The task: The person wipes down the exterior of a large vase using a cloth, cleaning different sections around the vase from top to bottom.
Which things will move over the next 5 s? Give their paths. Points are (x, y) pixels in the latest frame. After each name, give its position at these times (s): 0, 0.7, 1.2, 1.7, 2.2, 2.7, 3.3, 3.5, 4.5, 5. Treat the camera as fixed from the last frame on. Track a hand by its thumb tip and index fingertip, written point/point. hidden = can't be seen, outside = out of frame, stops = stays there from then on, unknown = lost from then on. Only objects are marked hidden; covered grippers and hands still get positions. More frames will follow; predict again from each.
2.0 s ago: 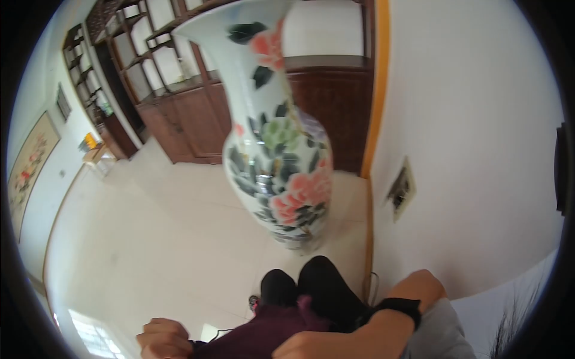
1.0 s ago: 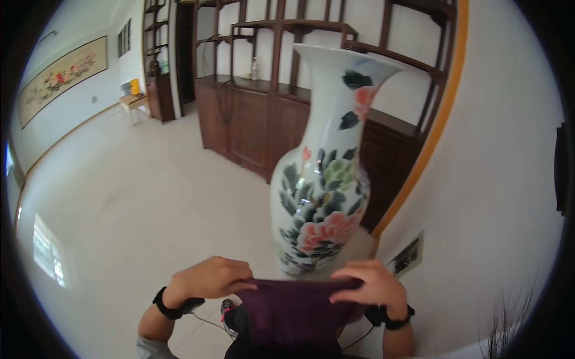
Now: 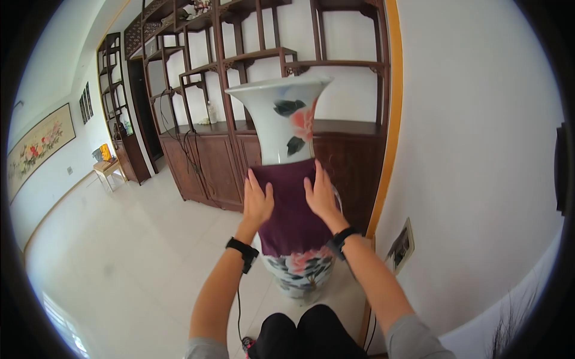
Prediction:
purple cloth: (291, 208) (294, 212) (299, 226) (299, 243) (316, 207) (318, 215) (321, 221) stops
left hand: (269, 185)/(248, 169) (283, 209)/(266, 192) (290, 241)/(276, 223) (273, 244)/(271, 225) (306, 201)/(298, 174) (321, 218)/(322, 198) (320, 223)/(322, 204) stops
right hand: (306, 179)/(318, 160) (301, 210)/(313, 195) (301, 237)/(309, 227) (316, 237)/(325, 218) (325, 180)/(336, 159) (328, 194)/(330, 176) (371, 212)/(358, 198) (412, 277)/(391, 271) (482, 319)/(463, 331) (414, 287)/(382, 278)

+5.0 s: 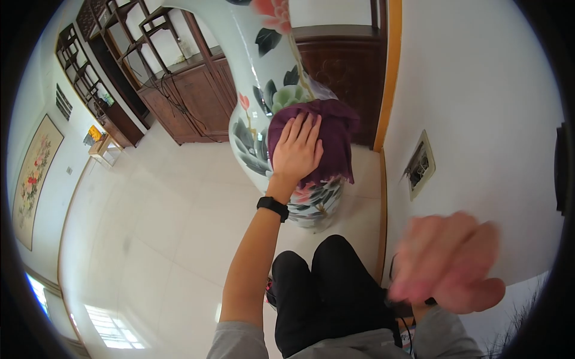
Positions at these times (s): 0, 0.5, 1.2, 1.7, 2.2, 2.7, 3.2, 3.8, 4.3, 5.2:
purple cloth: (319, 142) (317, 140) (314, 142) (315, 142) (317, 140) (315, 142) (315, 142) (340, 219) (291, 225) (257, 176)
left hand: (319, 140)/(318, 116) (320, 140)/(319, 117) (319, 141)/(317, 117) (318, 141)/(317, 118) (318, 141)/(318, 117) (318, 141)/(318, 119) (317, 141)/(317, 118) (324, 201)/(338, 170) (260, 241)/(267, 207) (196, 184)/(181, 144)

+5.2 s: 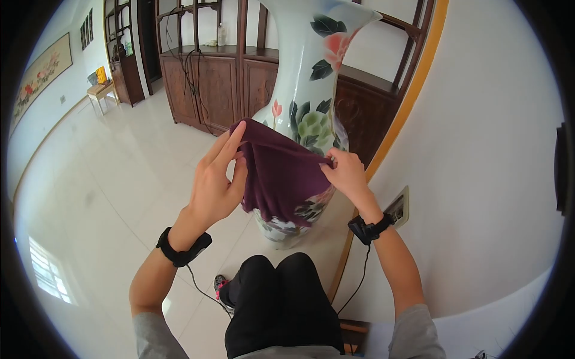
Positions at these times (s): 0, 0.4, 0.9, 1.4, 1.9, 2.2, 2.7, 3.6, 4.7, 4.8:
purple cloth: (280, 172) (275, 166) (286, 141) (291, 150) (289, 163) (281, 202) (282, 191) (318, 164) (316, 203) (317, 187)
left hand: (236, 158)/(245, 121) (223, 151)/(223, 114) (247, 125)/(236, 83) (287, 137)/(274, 110) (280, 166)/(272, 145) (277, 207)/(266, 188) (262, 190)/(261, 167) (332, 170)/(337, 154) (290, 215)/(298, 204) (293, 195)/(297, 178)
right hand: (323, 165)/(328, 160) (324, 155)/(325, 159) (334, 121)/(340, 118) (299, 149)/(306, 125) (291, 179)/(294, 160) (285, 215)/(283, 206) (295, 202)/(296, 187) (344, 156)/(345, 148) (340, 190)/(346, 177) (346, 170)/(354, 156)

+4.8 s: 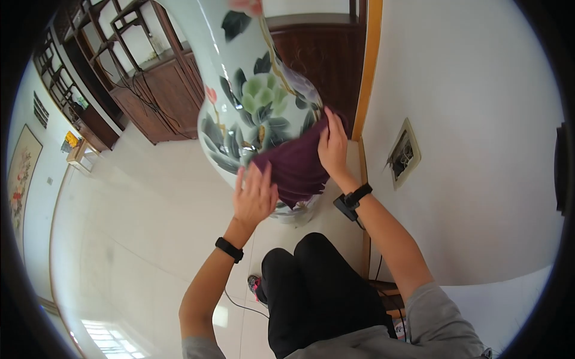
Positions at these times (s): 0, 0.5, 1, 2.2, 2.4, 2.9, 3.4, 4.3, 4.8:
purple cloth: (296, 163) (258, 123) (275, 139) (306, 190) (297, 174) (261, 115) (262, 121) (249, 125) (243, 133)
left hand: (272, 184)/(267, 163) (237, 122)/(211, 98) (269, 163)/(250, 143) (284, 209)/(290, 196) (276, 187)/(277, 169) (235, 93)/(213, 70) (231, 116)/(215, 89) (208, 108)/(201, 101) (198, 114)/(197, 109)
right hand: (325, 128)/(328, 108) (274, 87)/(283, 63) (285, 137)/(285, 114) (322, 200)/(318, 194) (320, 184)/(317, 171) (273, 74)/(283, 56) (282, 83)/(286, 63) (252, 111)/(261, 75) (253, 117)/(255, 93)

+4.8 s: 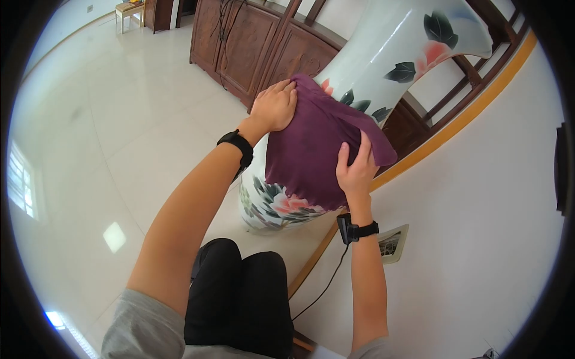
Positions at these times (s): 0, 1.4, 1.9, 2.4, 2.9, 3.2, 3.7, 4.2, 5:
purple cloth: (316, 144) (289, 192) (299, 161) (305, 150) (297, 150) (294, 152) (291, 150) (280, 158) (256, 192)
left hand: (293, 91)/(291, 84) (270, 127)/(274, 112) (275, 78)/(276, 71) (312, 99)/(314, 85) (294, 83)/(299, 77) (290, 87)/(295, 80) (277, 107)/(279, 85) (266, 127)/(262, 100) (243, 179)/(239, 170)
right hand: (343, 143)/(362, 129) (329, 175)/(330, 161) (380, 153)/(379, 148) (317, 135)/(327, 107) (296, 144)/(309, 117) (288, 143)/(301, 116) (287, 145)/(291, 126) (277, 159)/(277, 138) (259, 208)/(258, 200)

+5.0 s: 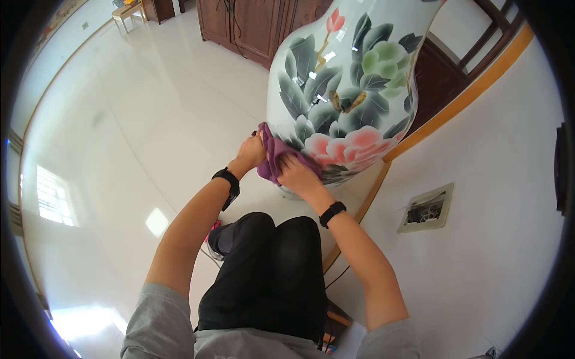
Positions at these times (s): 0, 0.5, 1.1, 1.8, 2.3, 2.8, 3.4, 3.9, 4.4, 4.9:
purple cloth: (280, 154) (296, 139) (397, 117) (374, 130) stops
left hand: (265, 142)/(261, 133) (263, 99)/(263, 79) unknown
right hand: (284, 173)/(281, 164) (315, 154)/(301, 129) (354, 105)/(380, 75) (355, 107)/(380, 78) (356, 108)/(380, 77) stops

